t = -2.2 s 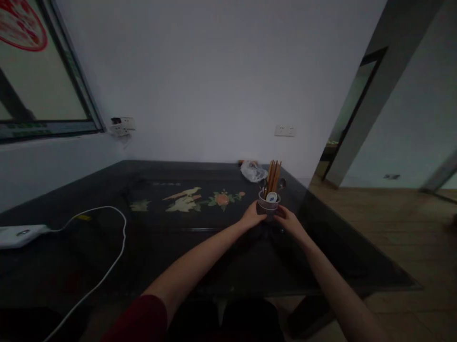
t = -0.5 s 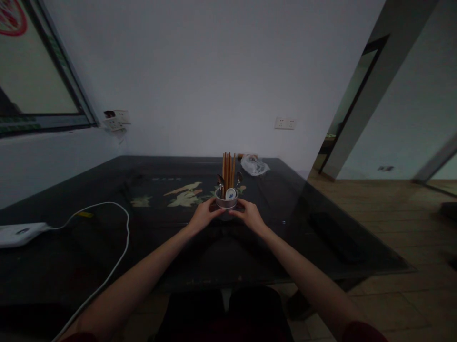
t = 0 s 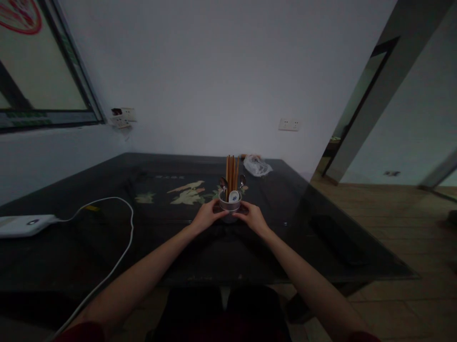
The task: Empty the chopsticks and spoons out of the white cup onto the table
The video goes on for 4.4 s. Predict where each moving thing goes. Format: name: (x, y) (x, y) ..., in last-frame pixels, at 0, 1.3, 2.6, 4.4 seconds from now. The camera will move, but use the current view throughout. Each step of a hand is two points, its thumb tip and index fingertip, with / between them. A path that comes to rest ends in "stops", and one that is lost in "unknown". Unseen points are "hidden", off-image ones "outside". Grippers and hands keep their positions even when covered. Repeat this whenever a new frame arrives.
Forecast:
white ceramic spoon: (234, 197) (234, 197) (232, 198) (174, 212)
left hand: (229, 213)/(226, 203) (212, 195)/(213, 194) (232, 219)/(228, 203) (227, 217)/(229, 204)
right hand: (233, 215)/(234, 205) (253, 194)/(250, 195) (233, 197)/(234, 194) (182, 197)/(181, 200)

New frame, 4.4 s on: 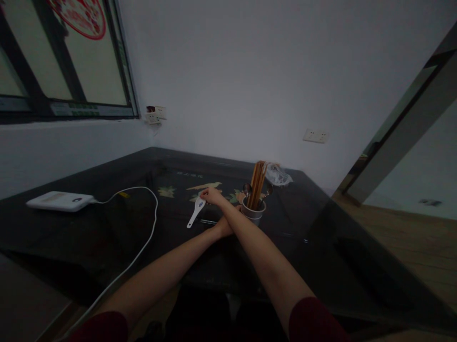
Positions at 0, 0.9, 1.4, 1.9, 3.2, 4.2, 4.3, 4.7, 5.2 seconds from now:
metal spoon: (247, 192) (247, 192) (247, 192) (247, 192) (249, 190) (179, 206) (175, 208) (180, 205) (182, 207)
metal spoon: (264, 196) (264, 196) (264, 196) (264, 196) (264, 196) (268, 195) (266, 194) (266, 194) (284, 181)
left hand: (248, 224)/(250, 210) (247, 224)/(247, 208) (250, 226)/(249, 205) (247, 192)/(244, 194) (255, 194)/(248, 192) (191, 192)/(185, 190) (188, 198)/(182, 197) (189, 204)/(183, 203) (189, 204)/(184, 204)
right hand: (203, 196)/(201, 199) (202, 197)/(203, 192) (274, 203)/(265, 211) (274, 206)/(271, 206) (263, 217)/(262, 206) (263, 200)/(264, 202) (263, 199)/(265, 202) (262, 197)/(264, 200) (283, 180)/(283, 182)

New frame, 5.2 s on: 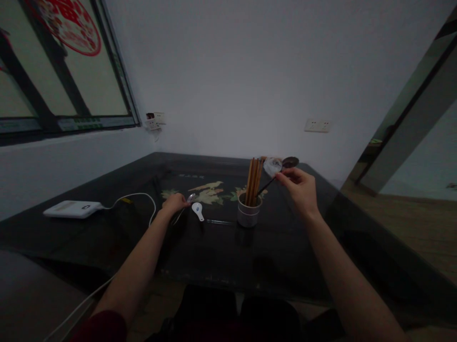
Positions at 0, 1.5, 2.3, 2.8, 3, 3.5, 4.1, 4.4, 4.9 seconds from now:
bunch of wooden chopsticks: (253, 184) (253, 184) (253, 184) (253, 184) (253, 184) (253, 186) (253, 185) (254, 186) (260, 166)
metal spoon: (183, 208) (189, 199) (190, 200) (191, 197) (191, 199) (189, 210) stops
metal spoon: (276, 176) (203, 220) (203, 221) stops
left hand: (190, 205)/(186, 205) (196, 206)/(192, 208) (196, 203)/(191, 205) (196, 197)/(193, 200) (205, 189)/(204, 189) (249, 184)/(249, 181) (251, 185)/(250, 187) (253, 185)/(251, 187) (257, 166)/(253, 168)
right hand: (276, 174)/(277, 177) (205, 208)/(206, 206) unknown

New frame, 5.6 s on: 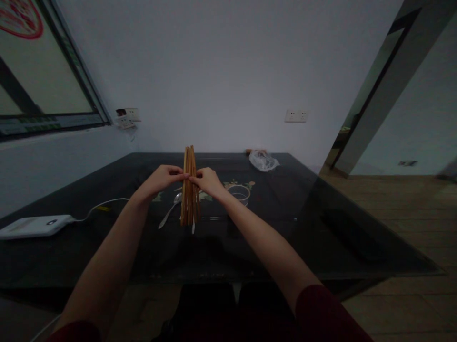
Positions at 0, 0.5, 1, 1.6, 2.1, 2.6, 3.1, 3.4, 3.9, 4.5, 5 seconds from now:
white cup: (239, 198) (239, 198) (239, 198) (239, 198) (239, 198) (239, 198) (239, 198) (239, 198) (239, 198) (238, 201) (224, 186)
bunch of wooden chopsticks: (190, 186) (191, 206) (184, 212) (185, 213) (184, 214) (184, 215) (179, 215) stops
left hand: (190, 176)/(186, 180) (191, 192)/(188, 194) (183, 199)/(180, 200) (182, 196)/(181, 195) (178, 196)/(176, 196) (177, 197)/(174, 199) (181, 203)/(175, 205) (179, 203)/(174, 204) (195, 194)/(194, 193) (234, 215)/(234, 199) (216, 197)/(220, 185)
right hand: (188, 178)/(192, 183) (192, 199)/(193, 196) (191, 202)/(193, 204) (194, 202)/(197, 204) (192, 205)/(194, 207) (195, 204)/(197, 202) (184, 215)/(186, 208) (180, 216)/(183, 207) (218, 217)/(216, 221) (243, 217)/(243, 201) (223, 199)/(227, 190)

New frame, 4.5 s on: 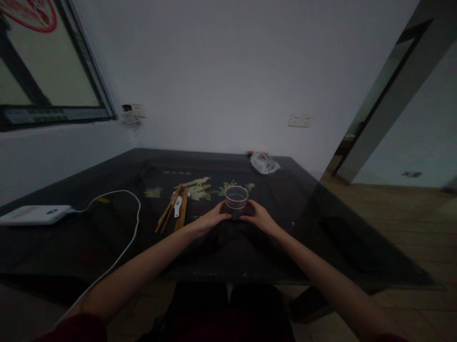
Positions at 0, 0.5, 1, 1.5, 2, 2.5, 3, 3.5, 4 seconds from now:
white cup: (236, 202) (223, 187) (202, 187) stops
left hand: (232, 216)/(233, 200) (215, 198)/(219, 186) (195, 192)/(200, 186) (195, 194)/(198, 188) (197, 197)/(198, 188) (200, 200)/(198, 189) (202, 199)/(198, 187) (202, 200)/(199, 190) (205, 200)/(203, 190)
right hand: (240, 218)/(242, 203) (222, 199)/(226, 191) (203, 196)/(208, 190) (203, 196)/(208, 190) (203, 198)/(208, 190) (204, 199)/(208, 190) (205, 199)/(209, 188) (209, 200)/(210, 190) (211, 199)/(210, 192)

